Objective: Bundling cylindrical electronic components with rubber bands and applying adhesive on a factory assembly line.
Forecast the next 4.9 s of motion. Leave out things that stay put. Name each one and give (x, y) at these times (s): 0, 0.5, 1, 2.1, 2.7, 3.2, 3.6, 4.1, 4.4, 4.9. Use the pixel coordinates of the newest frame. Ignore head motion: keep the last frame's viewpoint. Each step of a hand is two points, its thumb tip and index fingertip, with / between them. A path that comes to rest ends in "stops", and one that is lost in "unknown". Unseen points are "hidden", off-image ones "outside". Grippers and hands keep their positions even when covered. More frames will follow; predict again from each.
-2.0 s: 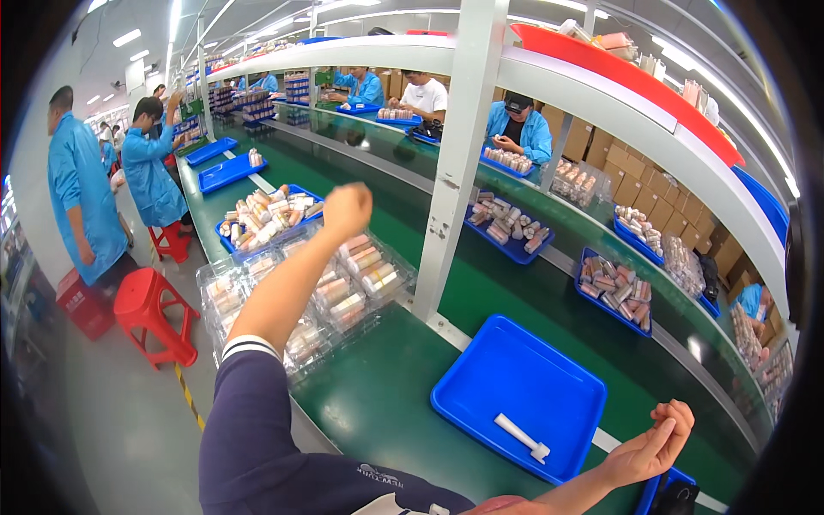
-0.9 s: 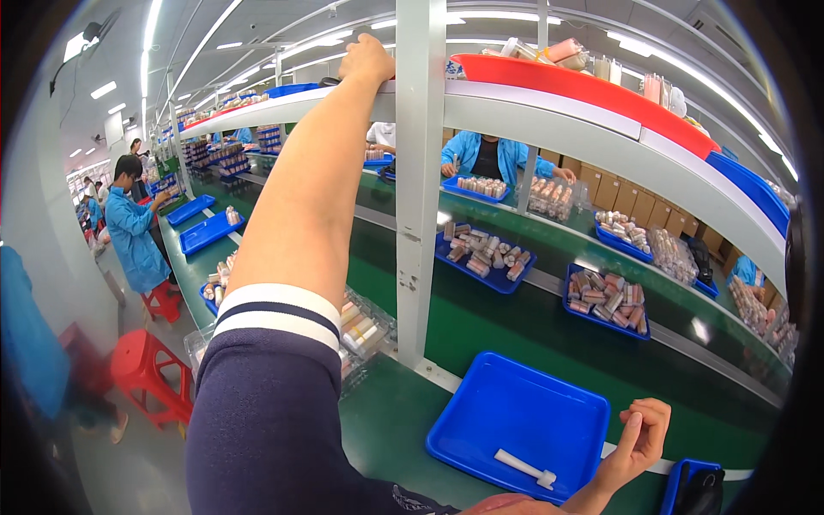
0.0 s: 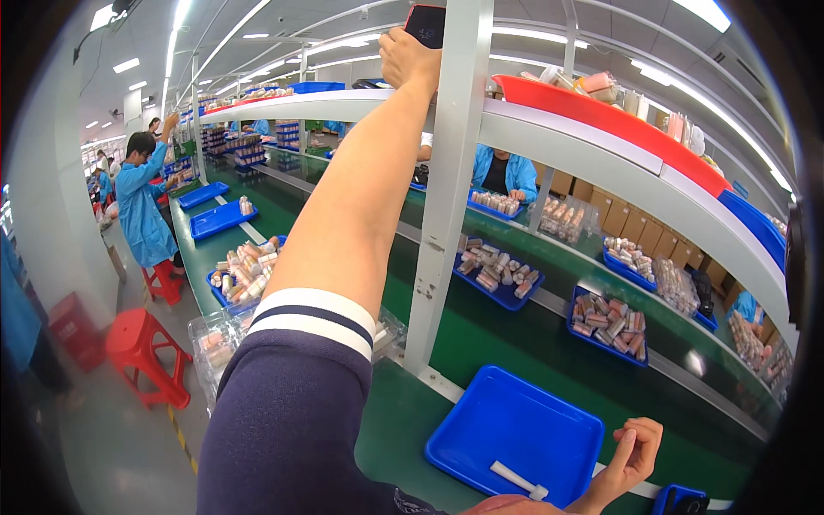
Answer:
blue tray of cylinder bundles: (608, 324) (608, 324) (608, 324) (608, 324) (607, 325) (606, 331) (615, 349) (610, 376) (554, 424) (516, 443)
white adhesive tube: (518, 480) (518, 480) (518, 480) (518, 480) (507, 489) (506, 487) (506, 487) (498, 462) (437, 421) (449, 463)
rubber-banded cylinder bundle: hidden hidden hidden hidden hidden hidden hidden (596, 367) (538, 417) (483, 444)
rubber-banded cylinder bundle: hidden hidden hidden hidden hidden hidden hidden (566, 380) (504, 428) (452, 449)
rubber-banded cylinder bundle: hidden hidden hidden hidden hidden hidden hidden (588, 334) (529, 380) (485, 406)
rubber-banded cylinder bundle: hidden hidden hidden hidden hidden hidden hidden (568, 346) (506, 391) (462, 418)
left hand: (453, 42)/(402, 36) (440, 66)/(428, 57) (379, 44)/(356, 37) (487, 496)/(509, 475) (487, 494)/(488, 479) (487, 492)/(489, 479) (492, 490)/(491, 479) (479, 467)/(480, 460) (426, 437)/(433, 440) (429, 471)/(435, 471)
right hand: (634, 428)/(626, 433) (630, 430)/(625, 429) (648, 446)/(643, 438) (628, 353)/(619, 367) (639, 340)/(630, 355) (621, 353)/(614, 359) (631, 376)/(626, 378) (631, 426)/(624, 425) (583, 477)/(575, 476) (551, 495)/(522, 507)

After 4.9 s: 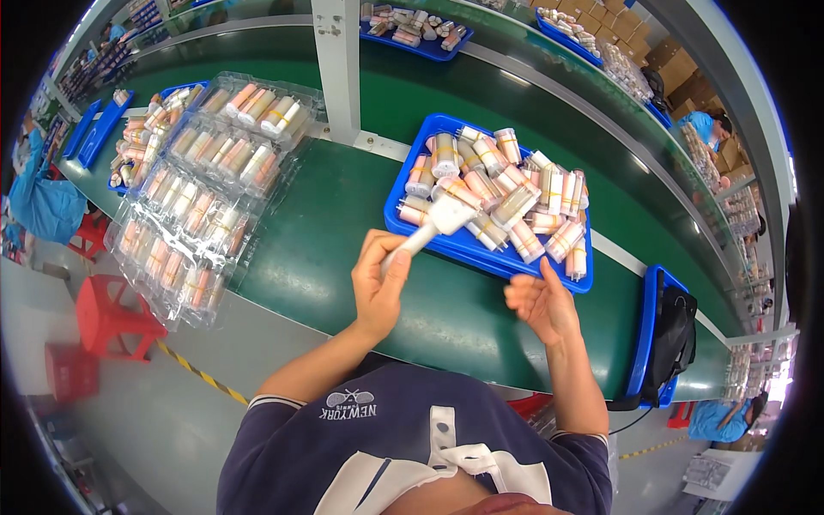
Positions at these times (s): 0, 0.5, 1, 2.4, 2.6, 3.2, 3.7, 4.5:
white adhesive tube: (425, 234) (512, 304) (602, 264) (609, 262) (611, 264) (597, 255) (600, 258) (606, 262)
rubber-banded cylinder bundle: (460, 192) (460, 192) (460, 192) (460, 192) (460, 192) (460, 192) (460, 200) (461, 213)
left hand: (405, 252)/(412, 249) (486, 308)/(483, 297) (403, 305)/(412, 295) (294, 419)/(294, 419) (197, 329)/(191, 319) (159, 323)/(130, 311) (501, 476)/(537, 402) (458, 225)/(474, 195)
right hand: (547, 261)/(519, 279) (496, 314)/(503, 300) (587, 254)/(595, 258) (599, 251)/(604, 250) (599, 254)/(605, 251) (581, 250)/(591, 253) (580, 244)/(590, 243) (601, 247)/(599, 246)

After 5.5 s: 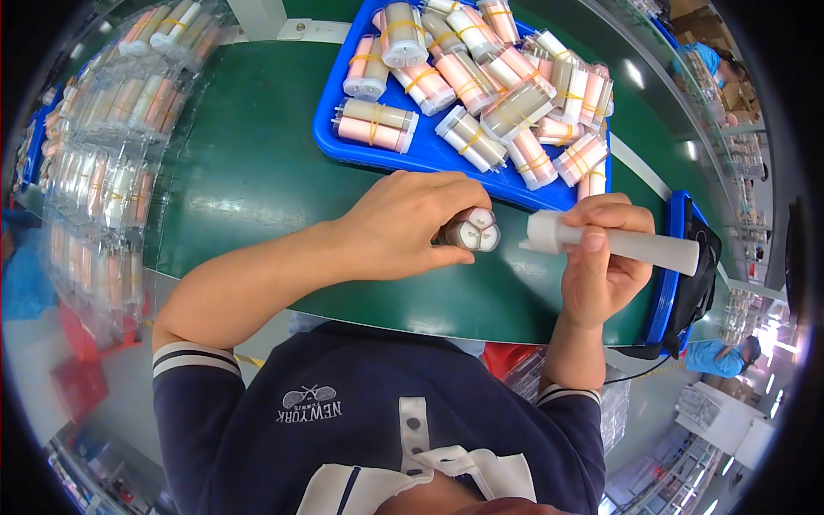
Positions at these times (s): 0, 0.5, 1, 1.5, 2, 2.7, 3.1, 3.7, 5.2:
white adhesive tube: (612, 242) (594, 251) (584, 247) (602, 234) (583, 259) (589, 256) (584, 268) (564, 271) (562, 217)
rubber-banded cylinder bundle: (471, 230) (474, 234) (475, 236) (477, 236) (472, 240) (475, 240) (471, 251) (467, 250) (463, 131)
left hand: (461, 258)/(486, 210) (468, 258)/(493, 219) (472, 257)/(490, 222) (468, 250)/(484, 214) (475, 260)/(477, 218) (465, 268)/(490, 220) (468, 270)/(474, 229) (467, 262)/(468, 225) (417, 150)/(419, 156)
right hand: (591, 225)/(599, 217) (578, 253)/(580, 230) (539, 227)/(565, 232) (592, 225)/(597, 213) (544, 254)/(562, 245) (554, 248)/(571, 242) (548, 258)/(566, 247) (512, 253)/(536, 249) (532, 215)/(537, 171)

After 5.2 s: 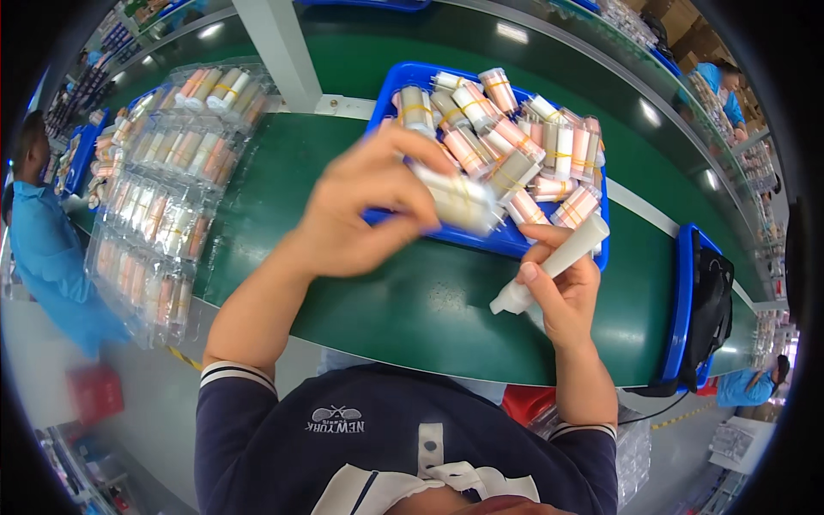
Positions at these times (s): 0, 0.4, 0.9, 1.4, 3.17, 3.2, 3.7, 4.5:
white adhesive tube: (551, 265) (557, 259) (584, 258) (571, 298) (553, 309) (553, 306) (568, 308) (570, 296)
rubber-banded cylinder bundle: (455, 201) (294, 137) (293, 146) stops
rubber-banded cylinder bundle: (395, 195) (395, 195) (422, 224) (474, 288) (478, 300) (477, 298) (474, 297) (471, 288)
left hand: (423, 217)/(422, 222) (299, 138)/(307, 104) (416, 241)/(435, 204) (469, 308)/(480, 273) (471, 311)/(476, 278) (470, 311)/(476, 278) (469, 313)/(479, 279) (473, 309)/(471, 273)
right hand: (524, 266)/(527, 228) (536, 257)/(537, 230) (584, 247)/(575, 239) (551, 284)/(560, 280) (507, 296)/(529, 290) (505, 296)/(528, 288) (542, 307)/(562, 291) (554, 289)/(567, 286)

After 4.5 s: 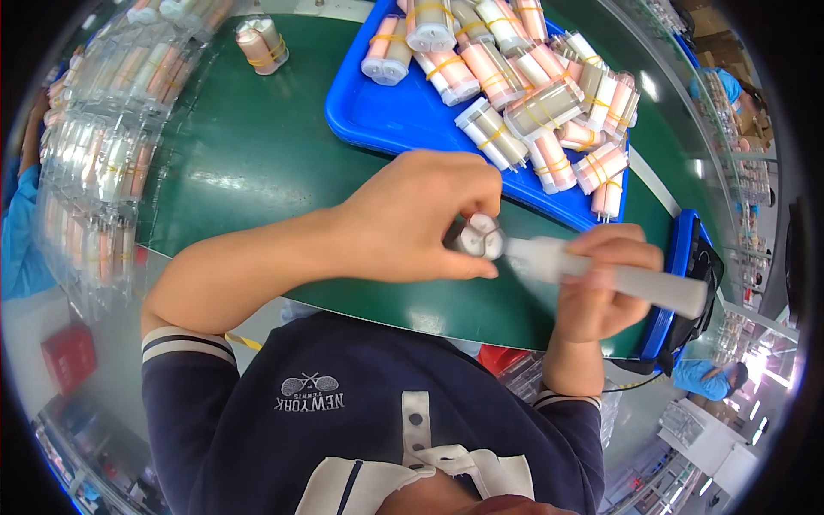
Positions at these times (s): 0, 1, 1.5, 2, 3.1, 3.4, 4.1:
white adhesive tube: (608, 276) (612, 241) (617, 242) (618, 249) (593, 284) (582, 283) (593, 282)
rubber-banded cylinder bundle: (478, 237) (483, 140) (374, 69) (301, 37) stops
rubber-banded cylinder bundle: (430, 23) (430, 23) (430, 23) (455, 70) (482, 256) (482, 255) (486, 246)
left hand: (479, 264)/(484, 221) (460, 194)/(500, 224) (338, 12)/outside (427, 93)/(421, 23) (470, 270)/(492, 232) (470, 268)/(492, 231) (467, 259)/(494, 224)
right hand: (592, 264)/(605, 262) (597, 229)/(598, 233) (601, 224)/(605, 232) (600, 233)/(606, 237) (552, 265)/(568, 268) (531, 256)/(553, 261) (551, 259)/(572, 260)

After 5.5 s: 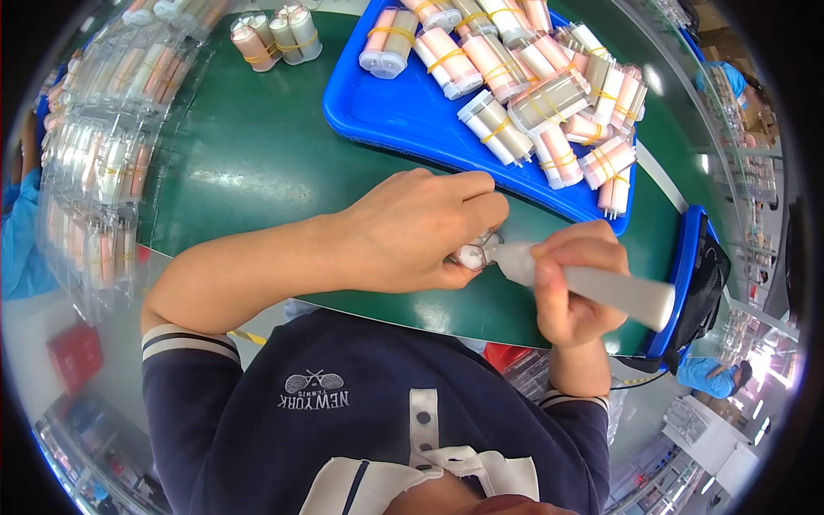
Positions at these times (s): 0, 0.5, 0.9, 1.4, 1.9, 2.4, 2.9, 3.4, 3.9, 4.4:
white adhesive tube: (583, 282) (647, 256) (645, 254) (646, 252) (643, 251) (638, 257) (615, 263) (599, 272) (610, 273) (597, 277)
rubber-banded cylinder bundle: (475, 251) (470, 178) (432, 150) (174, 11) (198, 47) (217, 73) stops
rubber-banded cylinder bundle: (389, 42) (389, 42) (389, 42) (389, 42) (389, 42) (396, 57) (484, 227) (489, 235) stops
left hand: (468, 262)/(481, 233) (488, 157)/(486, 139) (393, 143)/(394, 154) (186, 27)/outside (264, 30)/outside (410, 81)/(401, 31) (463, 248)/(501, 207) (470, 254)/(508, 212) (467, 258)/(512, 221) (471, 250)/(507, 215)
right hand: (527, 257)/(558, 259) (658, 242)/(648, 234) (652, 241)/(641, 237) (645, 235)/(638, 234) (641, 231)/(635, 231) (635, 237)/(629, 237) (591, 252)/(597, 245) (551, 245)/(571, 256) (584, 260)/(597, 255) (548, 249)/(575, 256)

